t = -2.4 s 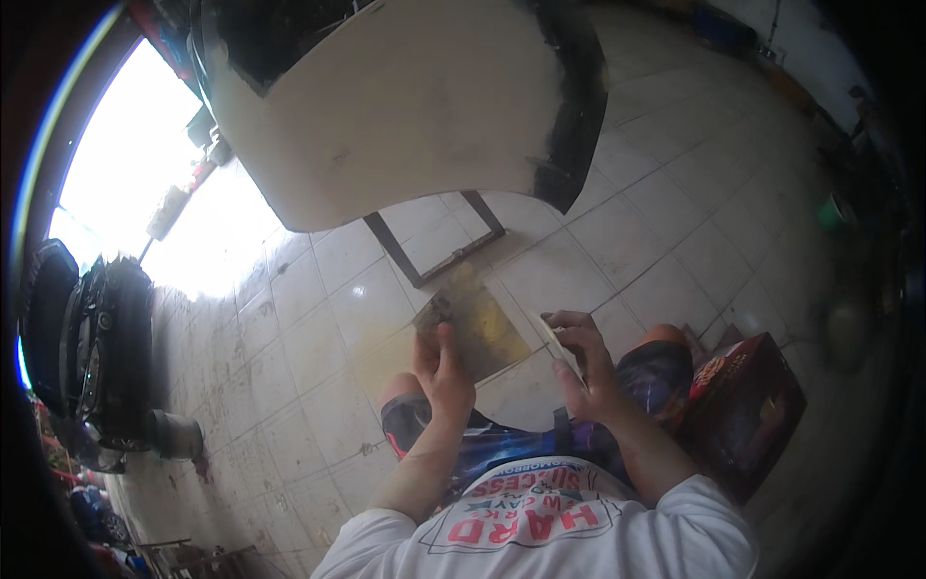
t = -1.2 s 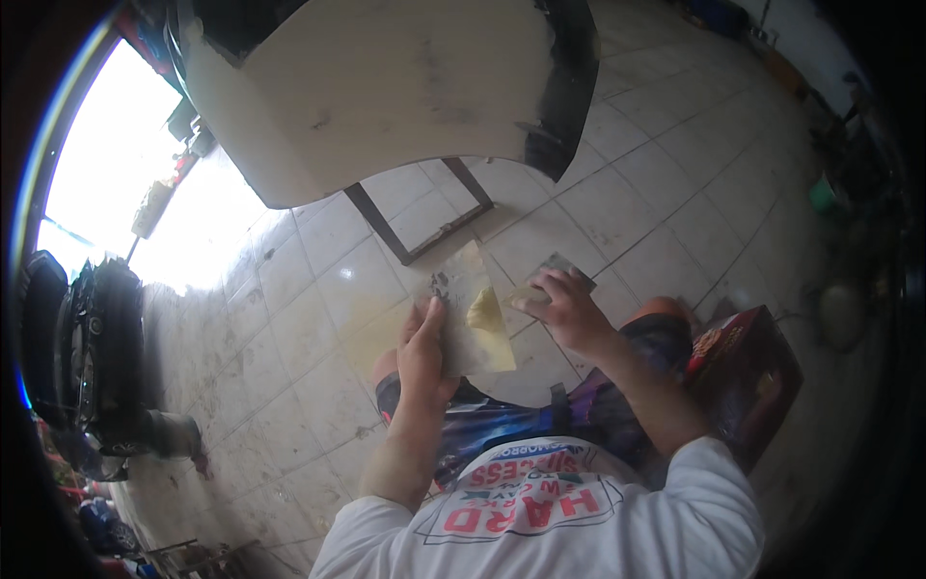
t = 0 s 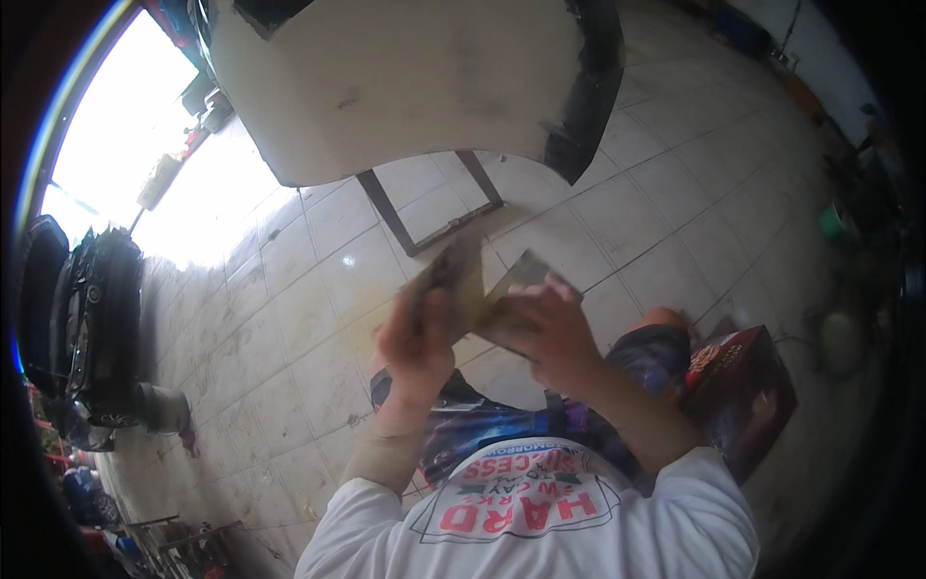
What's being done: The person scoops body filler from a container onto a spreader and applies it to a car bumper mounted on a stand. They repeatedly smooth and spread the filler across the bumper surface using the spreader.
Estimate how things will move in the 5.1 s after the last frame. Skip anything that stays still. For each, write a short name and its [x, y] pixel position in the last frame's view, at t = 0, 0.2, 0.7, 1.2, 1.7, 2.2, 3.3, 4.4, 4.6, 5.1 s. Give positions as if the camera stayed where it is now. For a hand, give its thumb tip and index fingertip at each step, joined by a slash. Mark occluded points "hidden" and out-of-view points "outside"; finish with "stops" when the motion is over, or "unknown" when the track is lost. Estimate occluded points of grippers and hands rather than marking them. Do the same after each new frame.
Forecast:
stained metal filler mixing plate: [449, 285] [410, 269] [468, 334] [433, 292] [462, 312] [492, 304] [447, 282] [483, 320] [497, 297] [424, 274]
metal filler spreader: [521, 301] [502, 328] [535, 298] [482, 341] [529, 343] [542, 282] [529, 337] [553, 303] [542, 308] [587, 238]
left hand: [433, 298]/[431, 276] [385, 280]/[383, 259] [447, 334]/[447, 321] [412, 294]/[417, 280] [436, 312]/[434, 295] [477, 319]/[476, 296] [433, 296]/[423, 275] [453, 308]/[455, 290] [488, 318]/[487, 294] [397, 272]/[404, 255]
right hand: [527, 343]/[489, 329] [511, 373]/[480, 372] [531, 339]/[497, 327] [501, 375]/[474, 364] [525, 365]/[515, 323] [557, 319]/[522, 297] [546, 351]/[501, 340] [560, 321]/[527, 299] [556, 346]/[517, 329] [599, 252]/[600, 208]

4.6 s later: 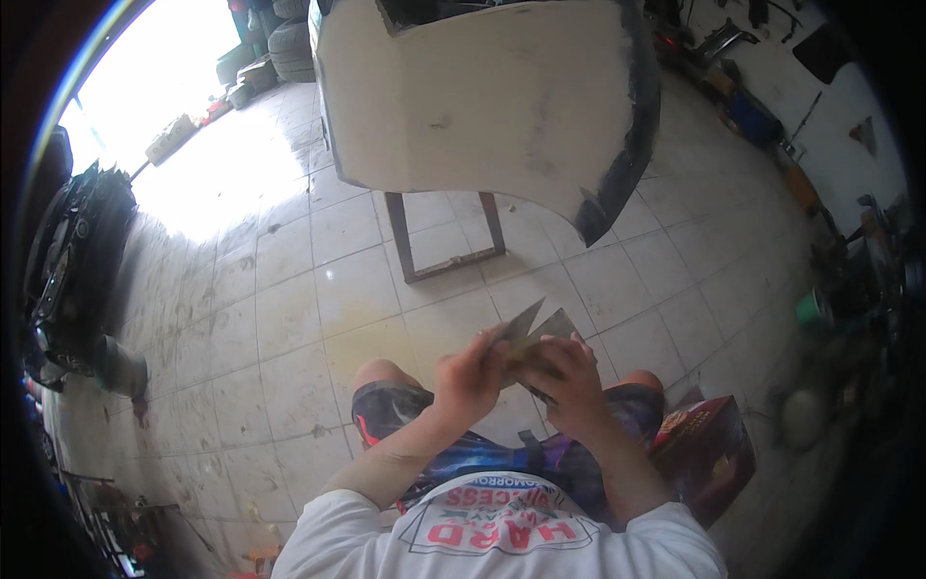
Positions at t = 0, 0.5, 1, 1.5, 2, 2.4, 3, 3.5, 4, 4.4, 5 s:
stained metal filler mixing plate: [515, 333] [446, 300] [482, 259] [463, 253] [465, 258] [475, 255] [477, 254] [476, 257] [473, 254] [436, 250] [431, 245]
metal filler spreader: [547, 350] [597, 295] [574, 88] [572, 196] [539, 150] [622, 100] [542, 224] [613, 67] [587, 224] [563, 37] [591, 165]
left hand: [503, 350]/[506, 328] [422, 293]/[430, 278] [450, 242]/[471, 217] [435, 241]/[451, 239] [432, 235]/[450, 235] [443, 236]/[463, 223] [444, 232]/[464, 228] [442, 232]/[460, 230] [439, 232]/[460, 224] [396, 234]/[413, 223] [396, 226]/[411, 215]
right hand: [552, 387]/[523, 365] [607, 309]/[612, 271] [585, 119]/[554, 67] [578, 220]/[550, 168] [536, 178]/[510, 136] [624, 122]/[599, 83] [535, 244]/[531, 206] [632, 85]/[606, 52] [589, 246]/[579, 200] [579, 64]/[547, 19] [592, 192]/[579, 140]

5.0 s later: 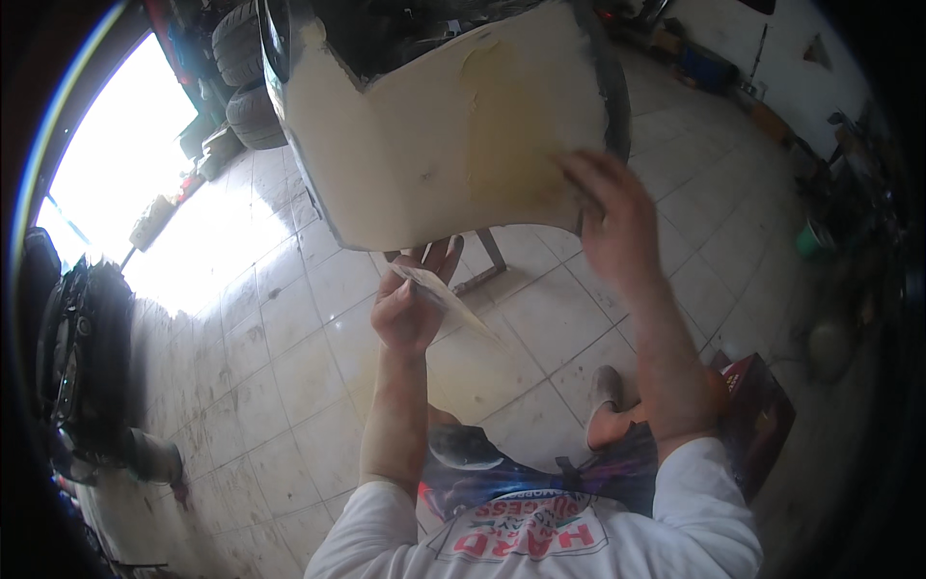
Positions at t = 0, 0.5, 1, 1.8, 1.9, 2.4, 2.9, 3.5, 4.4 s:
stained metal filler mixing plate: [443, 298] [441, 301] [420, 291] [410, 296] [421, 297] [415, 301] [430, 298] [412, 297] [432, 294]
metal filler spreader: [579, 181] [479, 154] [522, 131] [600, 114] [605, 67] [458, 215] [566, 67] [510, 262] [574, 235]
left hand: [404, 287]/[417, 274] [403, 296]/[420, 287] [382, 294]/[388, 277] [374, 290]/[396, 249] [379, 286]/[403, 235] [380, 296]/[408, 241] [389, 278]/[406, 283] [379, 289]/[406, 242] [399, 280]/[420, 230]
right hand: [585, 207]/[562, 159] [508, 176]/[470, 138] [548, 151]/[507, 110] [604, 133]/[579, 87] [603, 77]/[581, 44] [478, 242]/[432, 206] [574, 82]/[543, 47] [527, 272]/[502, 238] [573, 247]/[556, 215]

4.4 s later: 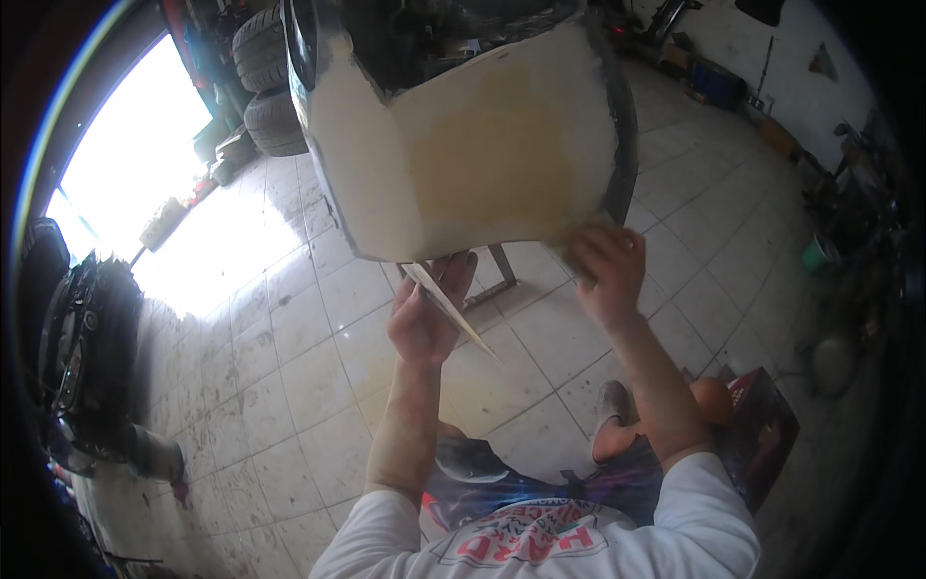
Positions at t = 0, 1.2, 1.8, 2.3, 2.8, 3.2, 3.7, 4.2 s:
stained metal filler mixing plate: [446, 304] [535, 341] [570, 346] [512, 308] [483, 312] [491, 308] [481, 309] [488, 302]
metal filler spreader: [583, 249] [578, 389] [593, 361] [585, 105] [527, 224] [597, 78] [532, 231] [523, 98]
left hand: [413, 289]/[435, 241] [520, 341]/[508, 320] [554, 364]/[556, 333] [486, 311]/[491, 276] [461, 315]/[470, 242] [466, 311]/[484, 257] [456, 312]/[477, 251] [465, 312]/[468, 237]
right hand: [583, 261]/[566, 229] [574, 412]/[571, 390] [603, 392]/[583, 373] [602, 129]/[573, 88] [512, 257]/[492, 224] [603, 99]/[578, 66] [528, 260]/[505, 241] [532, 118]/[503, 83]

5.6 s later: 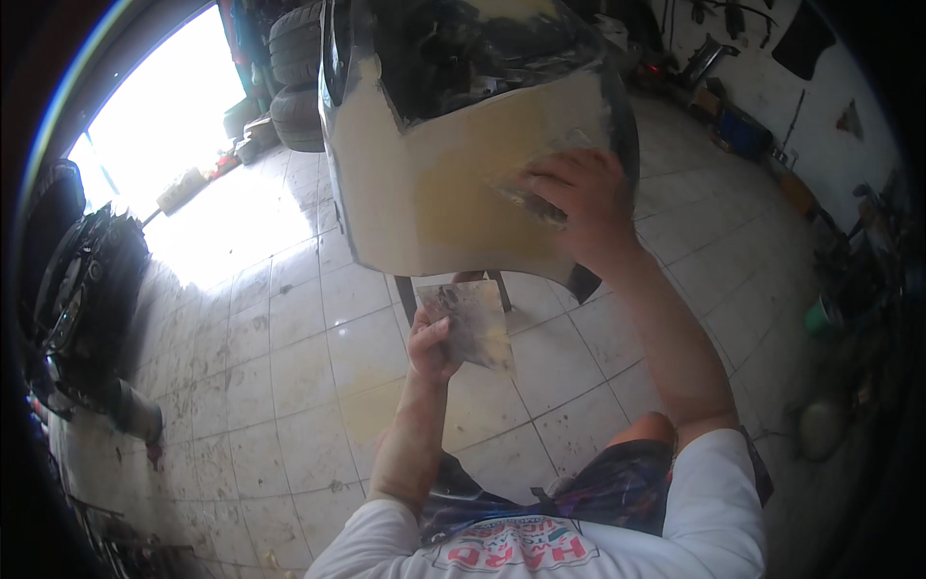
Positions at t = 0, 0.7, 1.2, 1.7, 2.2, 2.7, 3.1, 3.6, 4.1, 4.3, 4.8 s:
stained metal filler mixing plate: [469, 321] [480, 332] [528, 346] [534, 320] [520, 316] [517, 314] [509, 315] [523, 340] [541, 328] [501, 320] [485, 301]
metal filler spreader: [547, 181] [557, 365] [602, 342] [598, 131] [575, 267] [582, 91] [589, 256] [570, 373] [577, 358] [598, 290] [561, 158]
left hand: [446, 324]/[467, 277] [454, 337]/[447, 313] [510, 349]/[502, 330] [512, 312]/[516, 285] [494, 312]/[507, 276] [490, 308]/[504, 274] [483, 308]/[495, 274] [501, 335]/[495, 315] [525, 348]/[522, 321] [479, 325]/[483, 303] [452, 301]/[459, 268]
right hand: [545, 206]/[523, 174] [560, 398]/[551, 369] [595, 380]/[579, 359] [602, 156]/[578, 115] [567, 288]/[553, 258] [608, 116]/[575, 81] [585, 280]/[569, 247] [566, 396]/[562, 360] [586, 387]/[560, 363] [609, 316]/[586, 279] [559, 176]/[542, 144]

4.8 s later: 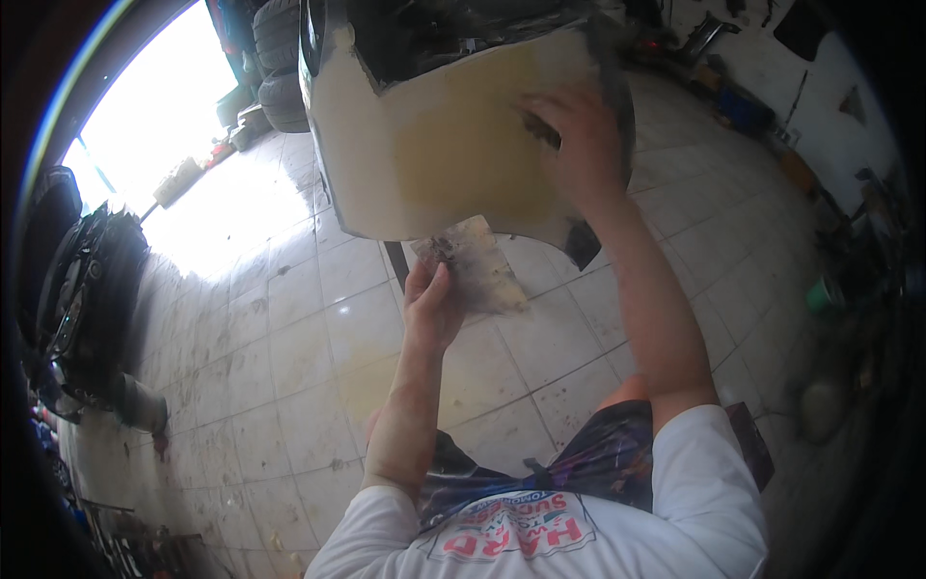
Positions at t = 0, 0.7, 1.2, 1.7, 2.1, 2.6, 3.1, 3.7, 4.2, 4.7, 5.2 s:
stained metal filler mixing plate: [472, 266] [460, 262] [456, 273] [441, 261] [425, 266] [418, 277] [425, 270] [424, 273] [495, 276] [531, 296] [470, 277]
metal filler spreader: [544, 119] [594, 59] [514, 181] [587, 124] [456, 102] [487, 256] [551, 62] [544, 239] [552, 317] [621, 294] [552, 96]
left hand: [437, 268]/[444, 235] [433, 264]/[437, 231] [426, 272]/[434, 233] [407, 267]/[409, 227] [390, 268]/[395, 223] [381, 275]/[393, 225] [391, 271]/[398, 221] [388, 271]/[392, 224] [464, 280]/[465, 258] [512, 303]/[510, 281] [436, 279]/[440, 250]
right hand: [543, 136]/[523, 105] [598, 79]/[574, 48] [501, 214]/[474, 173] [590, 149]/[566, 108] [471, 123]/[437, 92] [502, 268]/[478, 238] [556, 82]/[528, 51] [541, 256]/[518, 226] [562, 347]/[557, 339] [616, 346]/[586, 312] [570, 126]/[527, 79]

